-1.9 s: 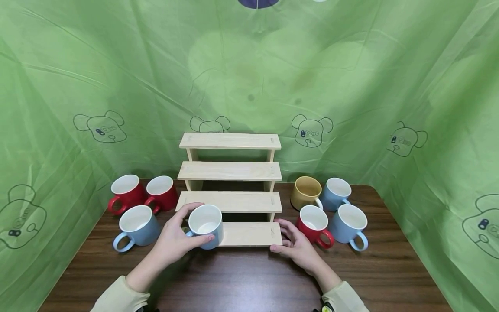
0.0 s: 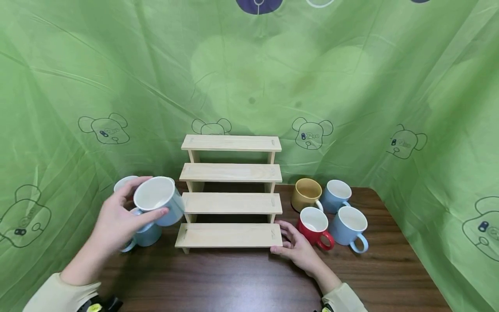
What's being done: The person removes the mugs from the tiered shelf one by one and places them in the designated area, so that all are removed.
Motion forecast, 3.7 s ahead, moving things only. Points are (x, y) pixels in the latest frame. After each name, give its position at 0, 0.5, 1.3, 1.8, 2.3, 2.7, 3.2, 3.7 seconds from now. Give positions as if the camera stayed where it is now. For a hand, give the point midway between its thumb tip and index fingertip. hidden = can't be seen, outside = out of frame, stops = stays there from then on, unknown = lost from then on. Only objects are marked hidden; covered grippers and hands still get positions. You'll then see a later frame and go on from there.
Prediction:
light blue mug: (159, 201) (117, 195) (88, 208) (88, 216) (96, 224) (101, 227) stops
left hand: (155, 196) (110, 189) (79, 203) (80, 210) (88, 218) (94, 220) stops

